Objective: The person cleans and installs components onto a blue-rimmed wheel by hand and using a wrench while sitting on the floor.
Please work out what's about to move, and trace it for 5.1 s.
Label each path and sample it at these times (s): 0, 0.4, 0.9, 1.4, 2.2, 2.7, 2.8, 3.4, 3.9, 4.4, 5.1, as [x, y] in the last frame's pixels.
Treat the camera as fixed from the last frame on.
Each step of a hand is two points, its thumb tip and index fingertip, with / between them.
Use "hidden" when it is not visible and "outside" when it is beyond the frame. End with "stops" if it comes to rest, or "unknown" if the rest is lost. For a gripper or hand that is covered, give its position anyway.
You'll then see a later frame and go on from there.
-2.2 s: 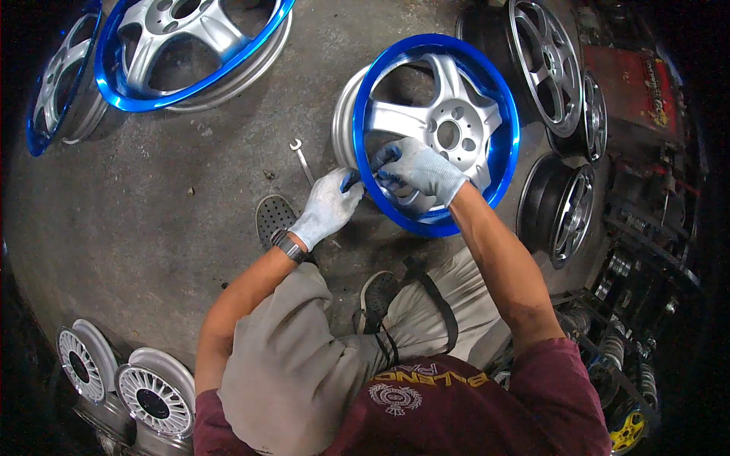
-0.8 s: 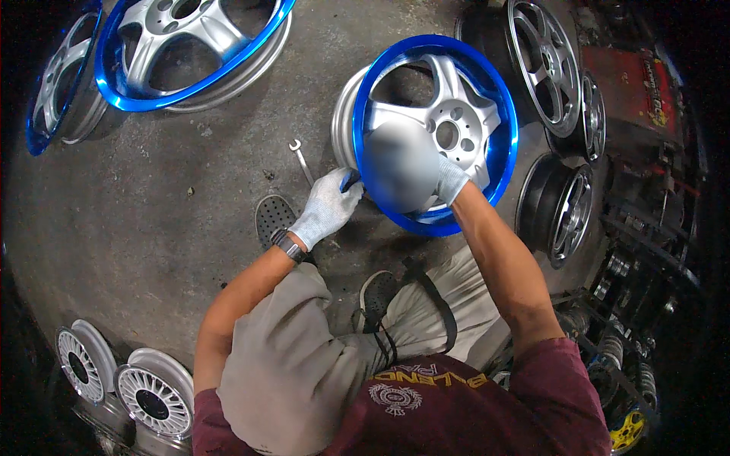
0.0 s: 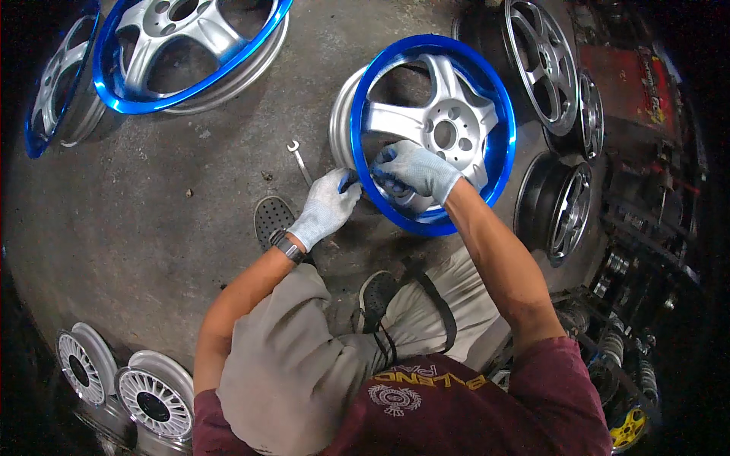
white and blue work glove: [417, 170] [419, 170] [420, 171] [415, 171] [417, 171] [420, 171] [420, 171] [419, 170] [417, 171] [420, 170] [431, 177]
right hand: [377, 168]/[380, 176] [378, 173]/[376, 174] [378, 174]/[380, 162] [369, 172]/[384, 180] [380, 173]/[372, 171] [385, 173]/[374, 172] [384, 173]/[373, 172] [383, 172]/[375, 171] [376, 167]/[384, 174] [390, 177]/[378, 174] [381, 174]/[375, 174]

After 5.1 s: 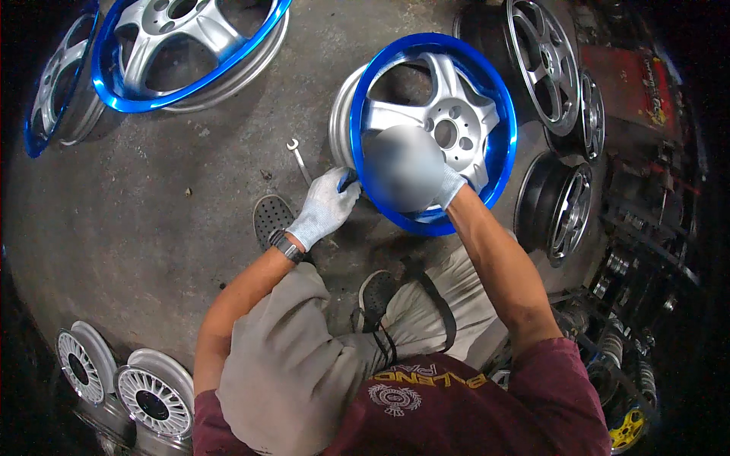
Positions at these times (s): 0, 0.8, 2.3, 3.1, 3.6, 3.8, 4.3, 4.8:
white and blue work glove: [431, 177] [433, 178] [434, 174] [418, 171] stops

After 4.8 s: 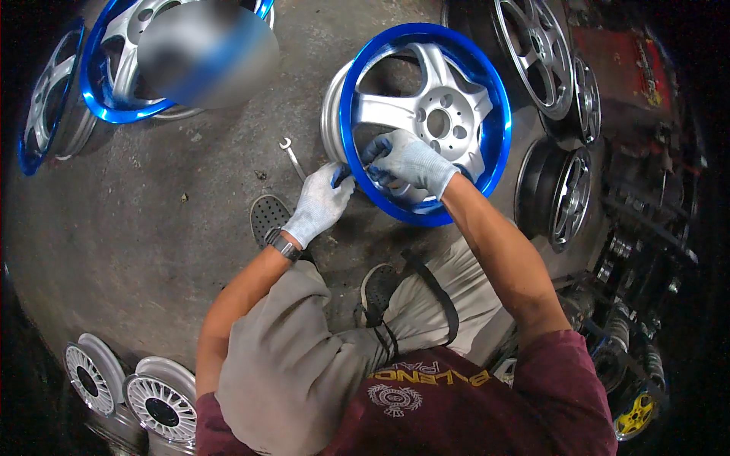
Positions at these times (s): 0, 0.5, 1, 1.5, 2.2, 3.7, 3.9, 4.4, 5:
white and blue work glove: [412, 161] [412, 160] [408, 162] [421, 174] [415, 165] [414, 161] stops
right hand: [376, 168]/[370, 164] [372, 165]/[378, 164] [365, 169]/[372, 169] [385, 158]/[387, 154] [375, 161]/[374, 166] stops

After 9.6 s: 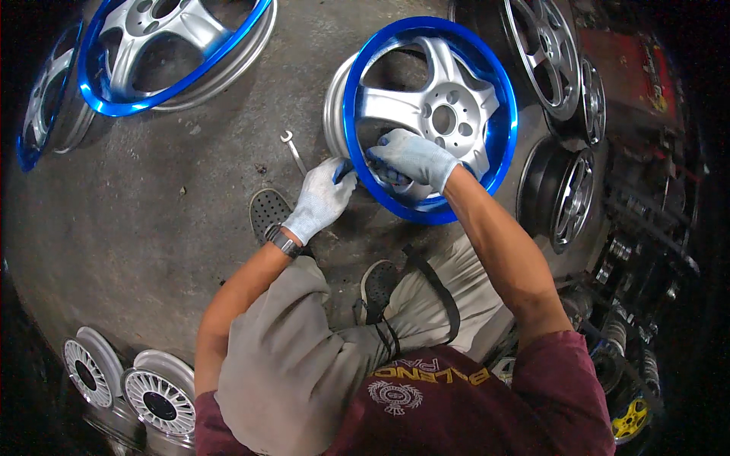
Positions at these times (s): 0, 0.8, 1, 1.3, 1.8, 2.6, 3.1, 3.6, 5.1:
white and blue work glove: [415, 158] [426, 157] [425, 155] [430, 156] [396, 209] [288, 217] [260, 195] [270, 149] [270, 149]
left hand: [352, 175]/[350, 174] [364, 174]/[359, 169] [365, 174]/[358, 169] [371, 175]/[360, 170] [284, 175]/[281, 188] [237, 187]/[251, 194] [242, 180]/[248, 179] [199, 134]/[197, 131] [345, 159]/[357, 159]
right hand: [372, 159]/[385, 170] [381, 156]/[384, 159] [381, 163]/[385, 157] [390, 160]/[384, 158] [343, 186]/[348, 189] [260, 221]/[257, 205] [231, 173]/[238, 190] [375, 226]/[367, 216] [360, 153]/[367, 164]

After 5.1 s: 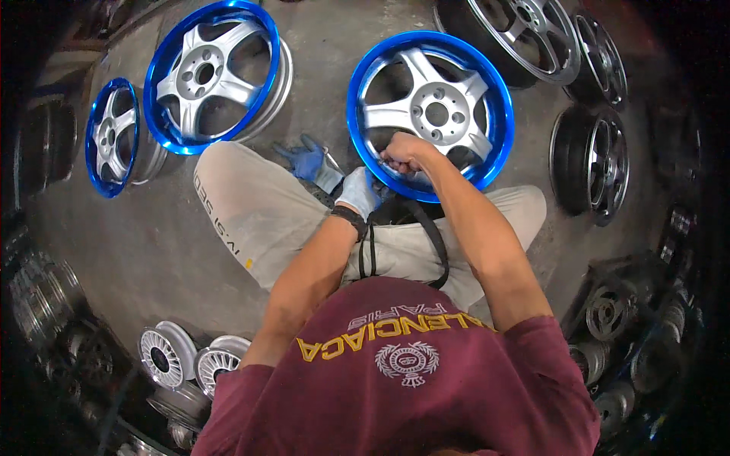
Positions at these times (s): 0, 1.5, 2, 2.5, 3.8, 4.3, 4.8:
left hand: [372, 162]/[380, 161] [374, 162]/[385, 159] [373, 165]/[378, 161] [384, 179]/[385, 175] [366, 149]/[381, 156] [376, 159]/[376, 168] [376, 158]/[376, 168]

